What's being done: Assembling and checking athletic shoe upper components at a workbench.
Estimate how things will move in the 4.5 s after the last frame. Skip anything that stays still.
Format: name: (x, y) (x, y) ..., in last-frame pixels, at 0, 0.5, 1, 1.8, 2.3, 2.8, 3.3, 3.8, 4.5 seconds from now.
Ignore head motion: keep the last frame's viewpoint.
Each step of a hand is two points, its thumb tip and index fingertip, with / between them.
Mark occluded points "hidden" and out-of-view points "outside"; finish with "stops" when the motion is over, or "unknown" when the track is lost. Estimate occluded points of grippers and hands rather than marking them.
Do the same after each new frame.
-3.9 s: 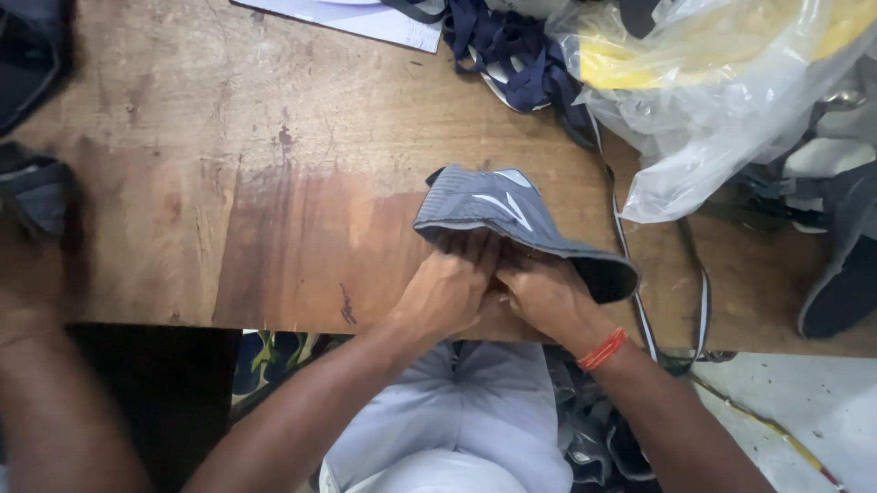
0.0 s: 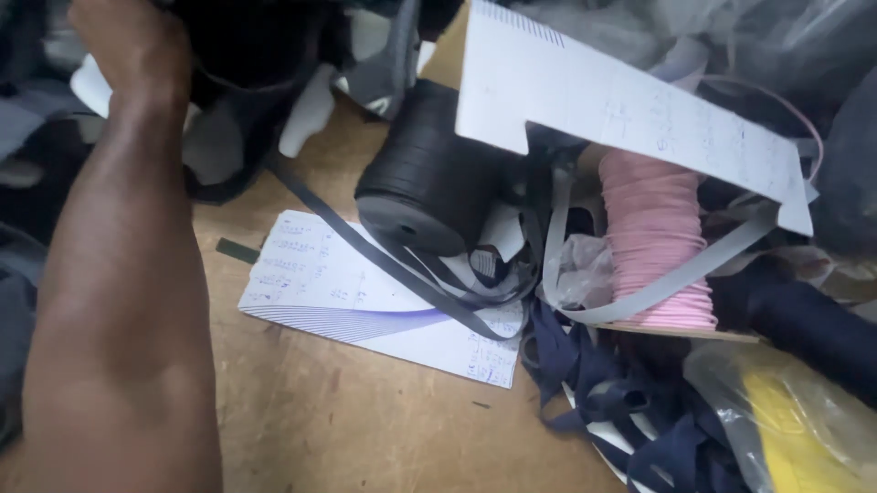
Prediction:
left hand: (137, 3)/outside outside unknown

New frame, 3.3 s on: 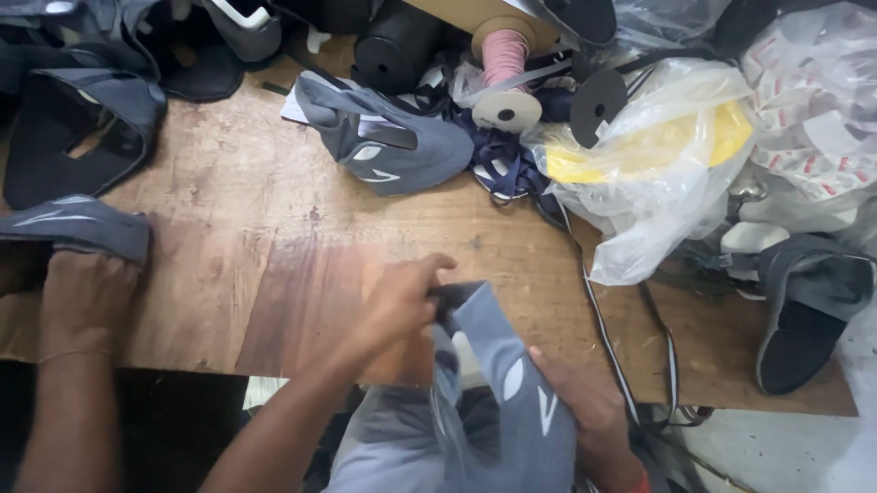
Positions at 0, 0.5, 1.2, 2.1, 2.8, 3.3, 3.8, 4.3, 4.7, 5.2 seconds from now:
grey shoe upper with white logo: (500, 390) (485, 290) (453, 267) (468, 268) (482, 240) (481, 259) (469, 273) (480, 263) (464, 248) (465, 251)
left hand: (440, 308)/(461, 272) (493, 340)/(504, 328) (436, 327)/(437, 293) (451, 302)/(459, 280) (462, 301)/(463, 272) (460, 296)/(462, 271) (477, 304)/(482, 263) (468, 289)/(470, 259) (445, 272)/(450, 259) (447, 299)/(457, 277)
right hand: (539, 398)/(540, 350) (514, 329)/(525, 287) (456, 310)/(455, 282) (473, 287)/(476, 285) (484, 267)/(484, 267) (483, 279)/(480, 282) (485, 299)/(479, 276) (474, 302)/(471, 278) (491, 315)/(475, 299) (485, 300)/(468, 266)

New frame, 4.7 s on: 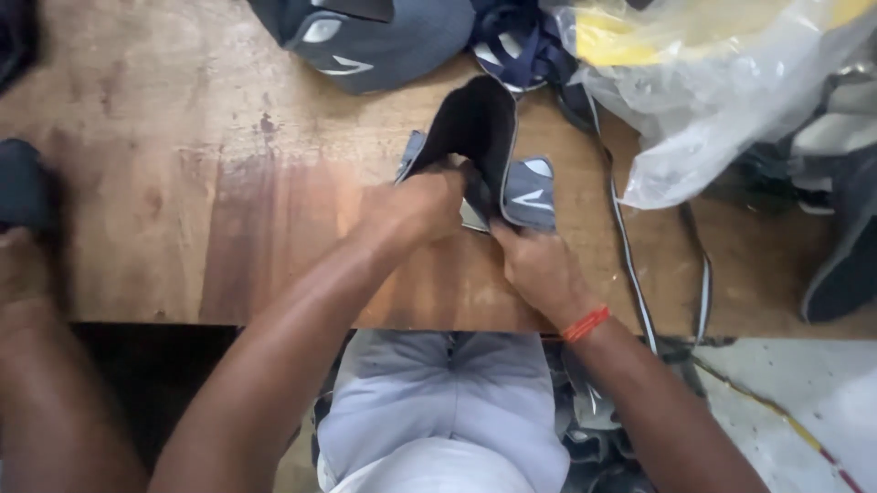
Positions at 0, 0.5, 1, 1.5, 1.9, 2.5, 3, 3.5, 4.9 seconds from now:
grey shoe upper with white logo: (480, 157) (481, 162) (490, 177) (478, 194) (488, 169) (486, 198) (479, 184) (496, 180) (423, 184)
left hand: (456, 190)/(462, 171) (458, 225)/(471, 198) (499, 177)/(488, 126) (470, 218)/(483, 193) (480, 189)/(484, 182) (458, 249)/(481, 207) (450, 265)/(452, 238) (451, 268)/(467, 235) (450, 192)/(454, 172)
right hand: (512, 243)/(492, 223) (505, 224)/(485, 182) (514, 232)/(504, 199) (495, 237)/(488, 198) (501, 226)/(495, 203) (505, 244)/(498, 226) (482, 236)/(490, 227) (487, 223)/(489, 205) (474, 222)/(472, 199)

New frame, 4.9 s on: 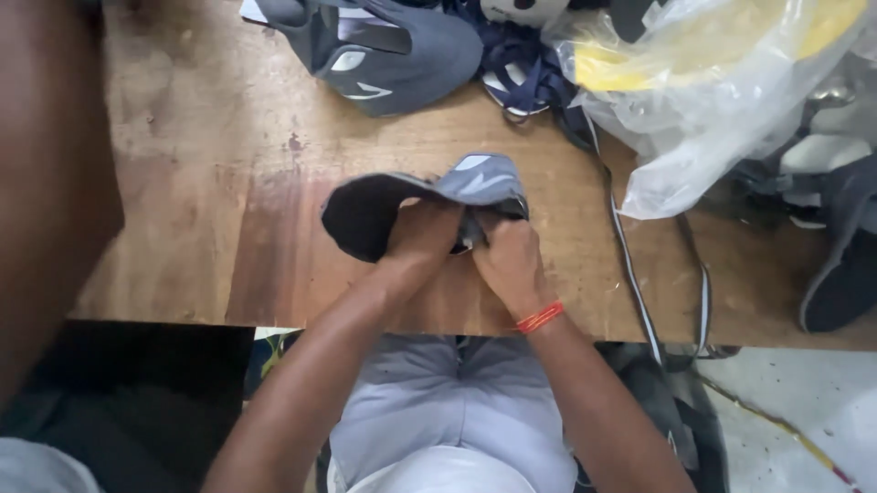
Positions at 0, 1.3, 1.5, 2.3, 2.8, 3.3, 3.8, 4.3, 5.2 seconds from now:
grey shoe upper with white logo: (432, 203) (432, 186) (442, 193) (439, 209) (435, 197) (454, 211) (454, 202) (458, 200) (467, 208)
left hand: (457, 210)/(460, 192) (453, 203)/(461, 187) (445, 217)/(447, 196) (432, 250)/(433, 219) (441, 223)/(442, 207) (461, 256)/(460, 242) (475, 276)/(469, 253) (479, 280)/(472, 254) (447, 228)/(422, 182)
right hand: (480, 237)/(477, 216) (474, 243)/(472, 225) (479, 248)/(471, 222) (438, 283)/(455, 228) (460, 267)/(456, 226) (468, 220)/(458, 199) (456, 208)/(452, 194) (465, 218)/(460, 203) (418, 331)/(413, 326)

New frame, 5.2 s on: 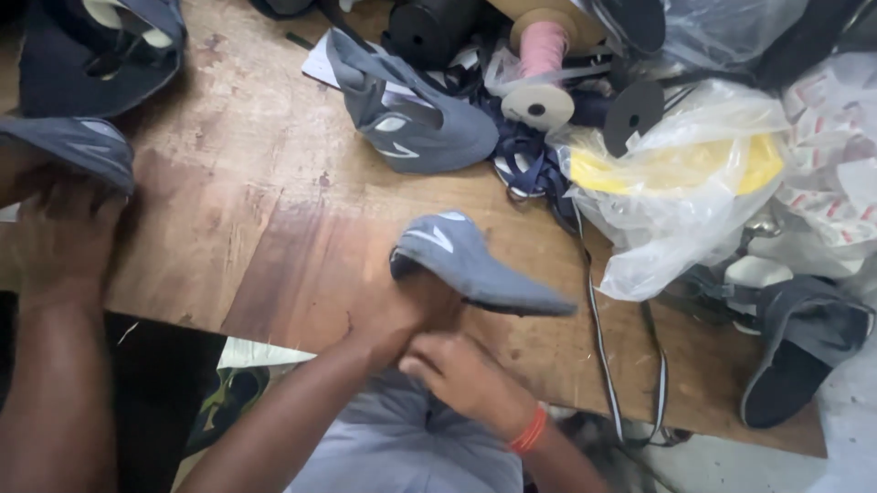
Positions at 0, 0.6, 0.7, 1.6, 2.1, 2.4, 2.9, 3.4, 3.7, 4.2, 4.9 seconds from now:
grey shoe upper with white logo: (473, 263) (499, 258) (497, 269) (507, 269) (501, 271) (497, 277) (490, 285) (493, 282) (493, 276) (464, 292) (495, 273)
left hand: (453, 277)/(438, 235) (449, 265)/(455, 246) (446, 266)/(454, 252) (453, 289)/(449, 288) (459, 296)/(458, 291) (459, 316)/(465, 282) (468, 335)/(469, 286) (471, 365)/(462, 340) (476, 363)/(468, 338) (478, 363)/(468, 332) (489, 334)/(493, 313)
right hand: (420, 362)/(416, 357) (485, 269)/(474, 250) (483, 277)/(475, 252) (480, 268)/(487, 247) (489, 272)/(487, 248) (480, 286)/(476, 263) (481, 332)/(470, 319) (466, 304)/(463, 282) (462, 298)/(453, 280) (463, 298)/(458, 276) (460, 321)/(453, 292)

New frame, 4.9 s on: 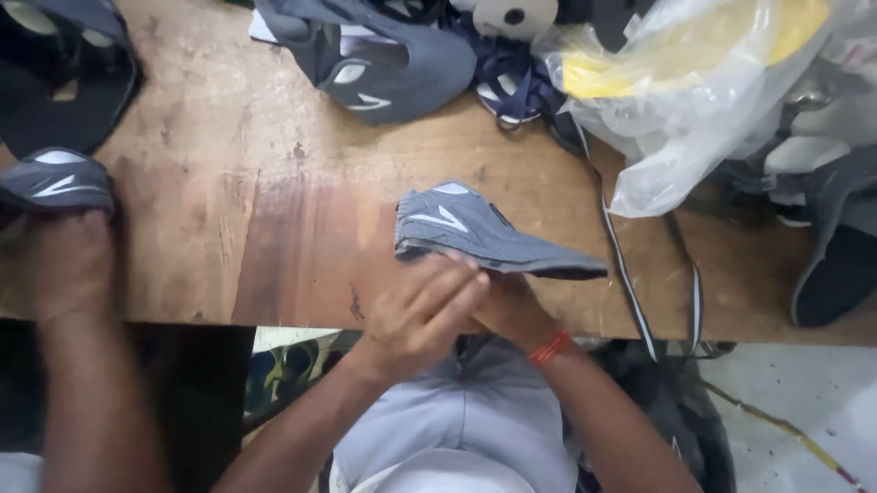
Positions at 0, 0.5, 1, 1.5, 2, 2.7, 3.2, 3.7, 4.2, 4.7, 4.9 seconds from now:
grey shoe upper with white logo: (477, 236) (714, 418) hidden hidden hidden hidden hidden hidden hidden hidden hidden
grey shoe upper with white logo: (373, 59) (373, 59) (365, 70) (492, 315) (483, 330) (499, 362) (447, 229) (424, 212) (471, 177) (477, 192) (475, 187)
left hand: (472, 304)/(472, 282) (453, 212)/(452, 179) (399, 90)/(376, 75) (476, 296)/(460, 296) (441, 238)/(448, 193) (471, 234)/(509, 211) (460, 298)/(465, 283) (453, 264)/(455, 223) (459, 216)/(456, 213) (455, 257)/(455, 239) (468, 251)/(466, 221)
right hand: (454, 290)/(441, 261) (430, 319)/(420, 291) (430, 299)/(436, 275) (527, 296)/(546, 249) (541, 319)/(554, 271) (531, 328)/(525, 282) (516, 271)/(515, 250) (438, 257)/(417, 231) (483, 245)/(492, 229) (478, 232)/(489, 218) (483, 230)/(492, 226)

